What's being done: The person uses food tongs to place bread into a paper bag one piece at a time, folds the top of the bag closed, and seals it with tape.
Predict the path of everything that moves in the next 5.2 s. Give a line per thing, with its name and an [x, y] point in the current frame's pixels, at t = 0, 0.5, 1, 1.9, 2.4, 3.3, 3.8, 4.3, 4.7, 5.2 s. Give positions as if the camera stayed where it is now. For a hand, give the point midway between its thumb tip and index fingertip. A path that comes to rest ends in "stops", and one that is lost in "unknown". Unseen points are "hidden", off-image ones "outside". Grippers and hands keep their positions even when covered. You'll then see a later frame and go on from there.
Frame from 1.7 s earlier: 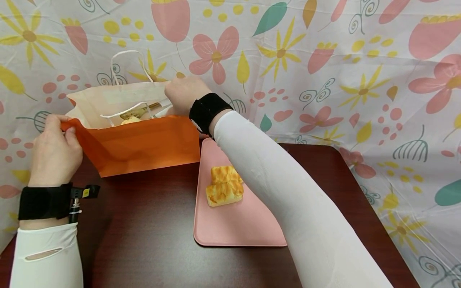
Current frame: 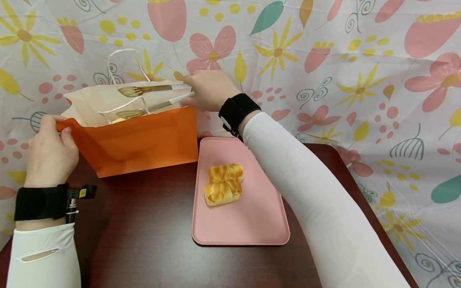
metal food tongs with white grips: [162, 95] [176, 86] [196, 88] [235, 109] [251, 131] [261, 177] [261, 185] [261, 188] [263, 192] [265, 195]
right hand: [192, 98] [206, 87] [230, 93] [265, 117] [280, 139] [287, 183] [287, 189] [288, 191] [291, 194] [292, 198]

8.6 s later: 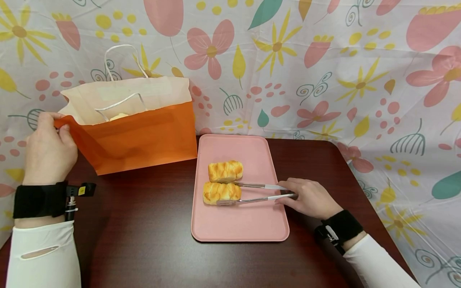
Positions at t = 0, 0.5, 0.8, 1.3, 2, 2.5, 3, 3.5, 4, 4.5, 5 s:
metal food tongs with white grips: [256, 193] [257, 192] [259, 190] [261, 186] [269, 171] [272, 160] [273, 145] [270, 128] [265, 112] [254, 99] [236, 87]
golden bread roll: [222, 193] [223, 192] [223, 191] [226, 185] [233, 168] [234, 154] [234, 137] [231, 121] [223, 105] [210, 94] [192, 84]
right hand: [285, 194] [286, 194] [286, 193] [289, 189] [298, 178] [302, 167] [304, 150] [303, 137] [300, 118] [288, 108] [270, 95]

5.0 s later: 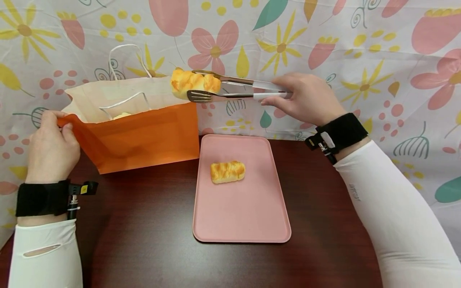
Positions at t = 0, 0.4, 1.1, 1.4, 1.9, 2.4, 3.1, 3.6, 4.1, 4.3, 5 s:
metal food tongs with white grips: [240, 88] [220, 83] [187, 84] [166, 87] [151, 94] [139, 104] [139, 108] [140, 108] stops
golden bread roll: [196, 84] [176, 81] [145, 85] [126, 91] [114, 102] [108, 113] [108, 117] [108, 117] [108, 117] [109, 120] hidden
right hand: [274, 96] [256, 90] [223, 88] [204, 90] [186, 95] [173, 101] [169, 104] [169, 107] [171, 108] [173, 107] [176, 108]

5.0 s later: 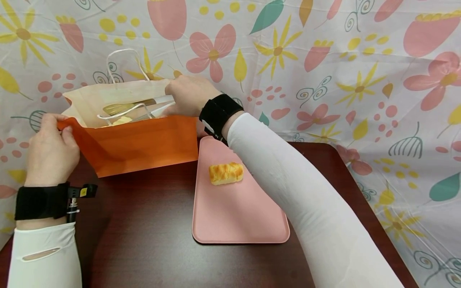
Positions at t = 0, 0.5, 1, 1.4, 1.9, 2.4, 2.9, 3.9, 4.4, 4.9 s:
metal food tongs with white grips: [142, 108] [144, 107] [147, 104] [155, 98] [171, 91] [186, 90] [210, 96] [252, 129] [259, 154] [263, 165]
right hand: [175, 110] [178, 109] [183, 106] [190, 103] [207, 98] [220, 95] [247, 107] [281, 135] [287, 159] [289, 170]

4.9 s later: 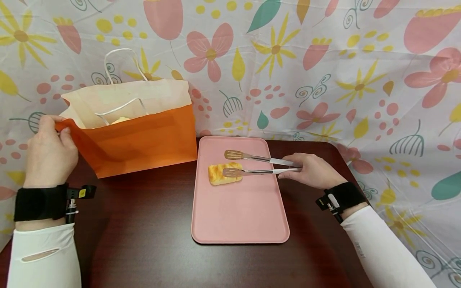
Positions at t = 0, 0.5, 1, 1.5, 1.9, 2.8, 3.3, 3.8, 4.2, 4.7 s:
metal food tongs with white grips: [262, 165] [263, 169] [261, 170] [260, 171] [257, 172] [256, 173] [257, 172] [257, 171] [259, 169] [263, 163]
golden bread roll: [225, 174] [225, 174] [225, 174] [225, 174] [225, 174] [226, 173] [226, 172] [227, 171] [228, 167] [231, 161]

